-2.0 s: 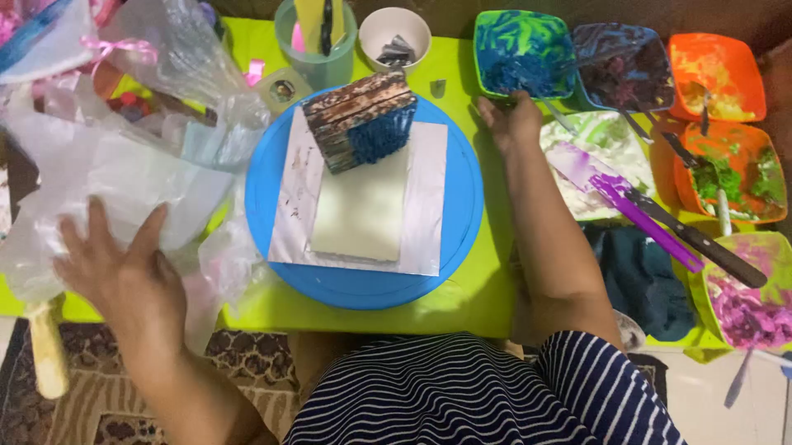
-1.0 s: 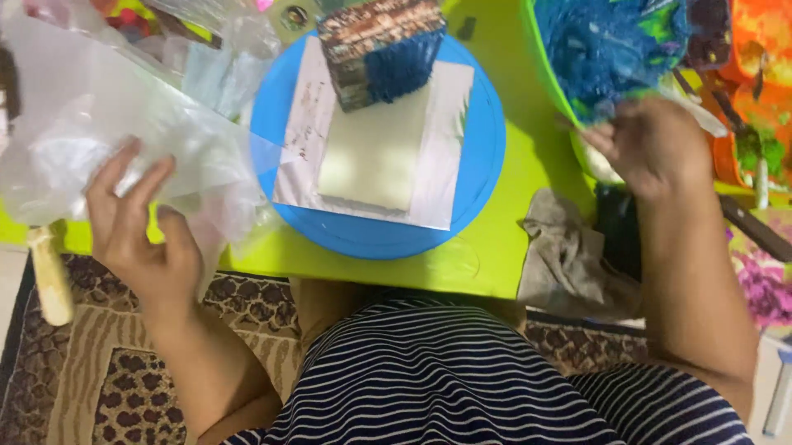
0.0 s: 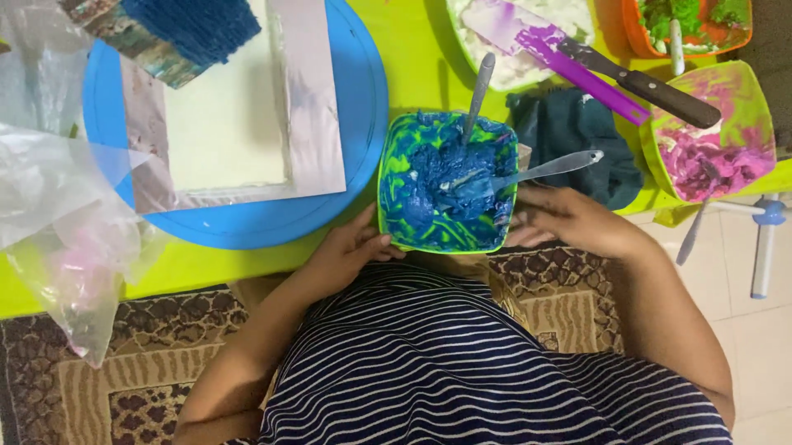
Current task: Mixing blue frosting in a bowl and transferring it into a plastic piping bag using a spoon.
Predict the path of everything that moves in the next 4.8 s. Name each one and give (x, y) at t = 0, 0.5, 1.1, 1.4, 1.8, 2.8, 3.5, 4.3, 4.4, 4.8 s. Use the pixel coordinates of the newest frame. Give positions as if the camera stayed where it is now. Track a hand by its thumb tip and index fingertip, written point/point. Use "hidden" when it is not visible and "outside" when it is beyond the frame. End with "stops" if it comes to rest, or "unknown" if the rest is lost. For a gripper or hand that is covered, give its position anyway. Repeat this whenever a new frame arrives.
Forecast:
metal spoon coated in blue frosting: (520, 177) (505, 181) (506, 195) (502, 181) (510, 174) (489, 164) (518, 149) (504, 226) (489, 222) (486, 206)
left hand: (389, 238)/(386, 198) (388, 237)/(382, 200) (391, 232)/(395, 204) (387, 233)/(396, 204) (385, 233)/(394, 202) (386, 230)/(396, 203) (385, 231)/(393, 198) (390, 223)/(405, 214) stops
right hand: (524, 217)/(500, 205) (546, 184)/(522, 159) (521, 191)/(527, 177) (502, 193)/(530, 174) (527, 186)/(557, 171) (515, 180)/(509, 170) (560, 166)/(568, 165) (544, 240)/(545, 239) (503, 235)/(523, 232) (524, 225)/(522, 212)

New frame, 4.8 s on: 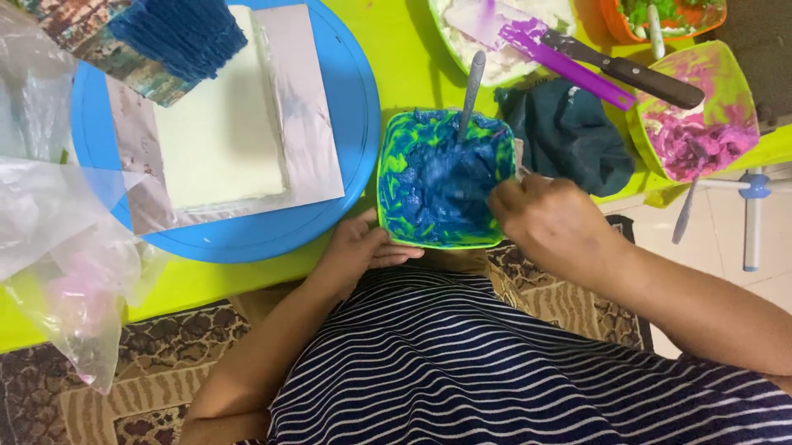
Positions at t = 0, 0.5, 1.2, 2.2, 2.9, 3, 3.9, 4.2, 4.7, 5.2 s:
metal spoon coated in blue frosting: (485, 201) (481, 182) (465, 139) hidden (433, 187) (441, 158) (481, 195) (497, 141) (489, 194) (489, 168)
left hand: (389, 228)/(404, 215) (386, 227)/(401, 216) (386, 230)/(402, 216) (388, 228)/(403, 210) (388, 231)/(404, 210) (387, 232)/(404, 209) (386, 229)/(396, 200) (386, 232)/(392, 195) (387, 228)/(399, 201) (388, 230)/(402, 202)
right hand: (524, 216)/(521, 204) (519, 209)/(512, 192) (495, 128)/(499, 124) (435, 206)/(448, 200) (471, 185)/(480, 181) (466, 141)/(478, 141) (522, 203)/(513, 194) (536, 152)/(543, 148) (509, 205)/(530, 201) (512, 179)/(523, 169)

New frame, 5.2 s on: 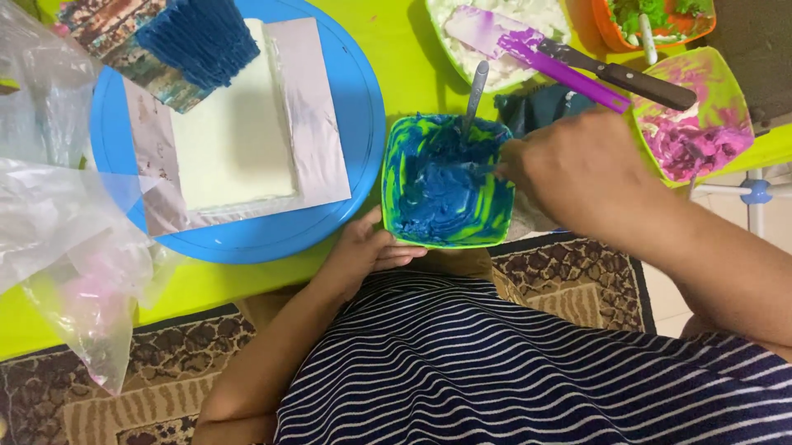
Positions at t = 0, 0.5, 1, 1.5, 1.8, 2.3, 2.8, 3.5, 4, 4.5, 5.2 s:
metal spoon coated in blue frosting: (489, 169) (483, 166) (469, 175) (487, 159) (472, 180) (487, 146) (457, 150) (461, 141) (445, 163) (450, 173) (451, 206)
right hand: (511, 179)/(521, 170) (508, 181)/(516, 174) (479, 176)/(507, 171) (495, 168)/(529, 161) (483, 180)/(511, 174) (497, 160)/(533, 150) (474, 153)/(500, 144) (481, 146)/(494, 138) (478, 163)/(479, 158) (479, 167)/(479, 166) (479, 211)/(475, 203)

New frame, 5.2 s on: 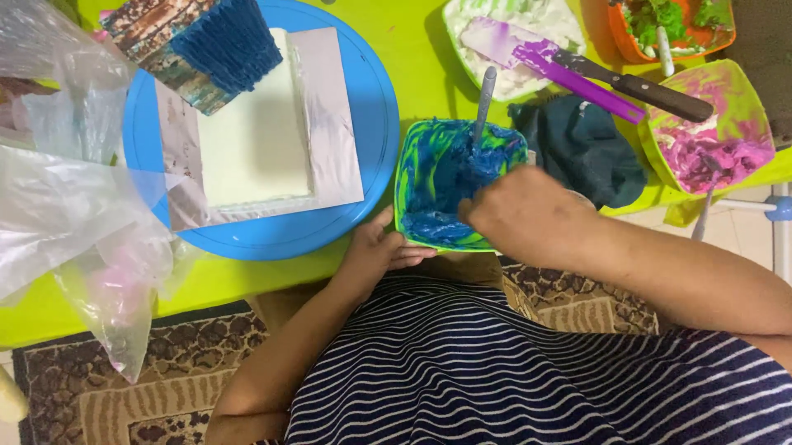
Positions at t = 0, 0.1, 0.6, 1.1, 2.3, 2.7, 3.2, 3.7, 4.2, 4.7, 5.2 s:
green square bowl of blue frosting: (460, 185) (461, 184) (460, 184) (462, 186) (461, 186) (460, 184) (460, 184) (460, 184) (458, 180) (458, 175) (474, 175)
metal spoon coated in blue frosting: (460, 213) (472, 199) (493, 172) (528, 150) (495, 175) (485, 193) (486, 201) (492, 146) (515, 172) (518, 191) (475, 197)
left hand: (401, 237)/(409, 203) (401, 237)/(408, 203) (399, 236)/(404, 201) (400, 237)/(405, 202) (401, 239)/(406, 203) (403, 234)/(408, 201) (400, 233)/(407, 199) (401, 231)/(406, 199) (402, 229)/(402, 196) (400, 229)/(400, 196) (470, 254)/(479, 231)
right hand: (487, 217)/(484, 210) (497, 212)/(500, 205) (524, 187)/(523, 178) (576, 158)/(580, 158) (522, 192)/(522, 180) (509, 204)/(513, 194) (520, 208)/(514, 201) (526, 175)/(524, 165) (559, 201)/(574, 201) (544, 213)/(548, 207) (494, 228)/(510, 181)

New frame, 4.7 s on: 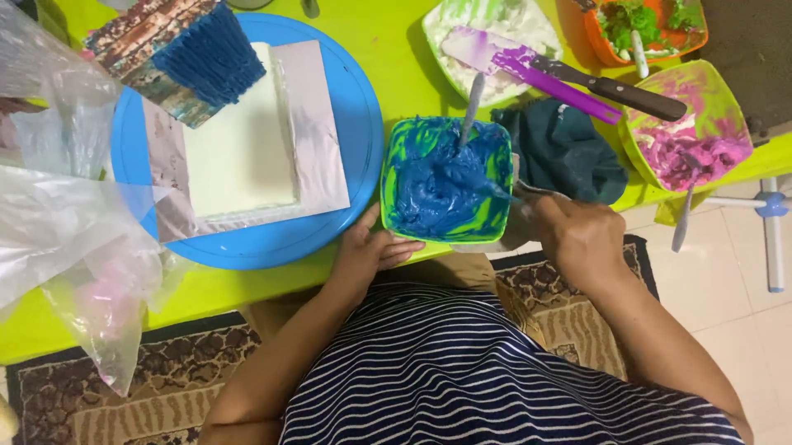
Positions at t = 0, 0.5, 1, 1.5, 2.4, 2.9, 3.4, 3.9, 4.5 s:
metal spoon coated in blue frosting: (507, 195) (465, 202) (419, 222) (402, 219) (390, 214) (392, 214) (387, 203) (396, 201) (416, 212)
second metal spoon coated in blue frosting: (468, 125) (468, 125) (468, 125) (482, 131) (560, 175) (529, 176) (551, 194) (516, 182) (490, 209)
left hand: (392, 233)/(393, 201) (461, 258)/(470, 235) (423, 244)/(432, 259) (400, 241)/(407, 257) (390, 237)/(401, 253) (388, 235)/(399, 250) (380, 224)/(390, 240) (389, 219)/(398, 235) (407, 226)/(413, 240)
right hand: (533, 217)/(537, 211) (483, 232)/(499, 186) (544, 101)/(521, 73) (502, 122)/(492, 99) (597, 198)/(591, 179) (557, 211)/(554, 187) (567, 219)/(560, 197) (542, 212)/(542, 194) (511, 218)/(518, 208)

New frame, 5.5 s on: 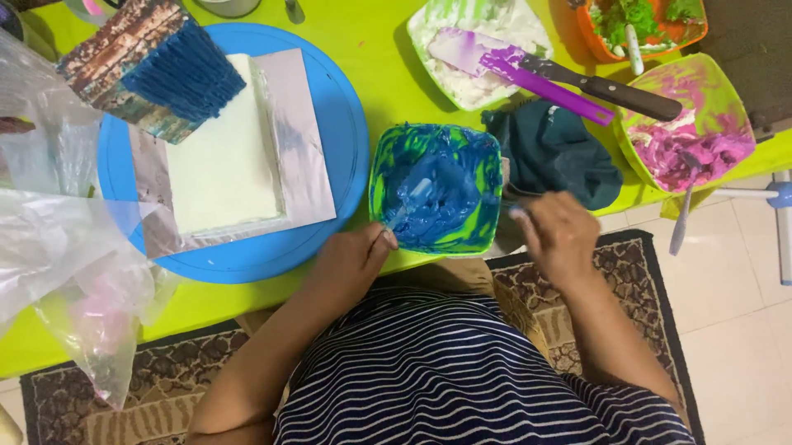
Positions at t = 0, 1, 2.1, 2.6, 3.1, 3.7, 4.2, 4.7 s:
metal spoon coated in blue frosting: (398, 216) (396, 219) (389, 214) (390, 210) (403, 206) (390, 204) (386, 210) (376, 207)
second metal spoon coated in blue frosting: (495, 206) (500, 194) (508, 195) (509, 204) (483, 217) (483, 229) (503, 195) (494, 208)
left hand: (388, 235)/(391, 242) (388, 239)/(375, 246) (382, 237)/(370, 245) (379, 228)/(368, 228) (389, 229)/(378, 228) (378, 226)/(368, 229) (372, 229)/(362, 232) (366, 228)/(356, 227)
right hand: (515, 215)/(523, 209) (522, 212)/(533, 211) (541, 218)/(545, 209) (541, 215)/(552, 218) (504, 225)/(514, 223) (505, 232)/(520, 235) (532, 211)/(542, 209) (519, 221)/(532, 221)

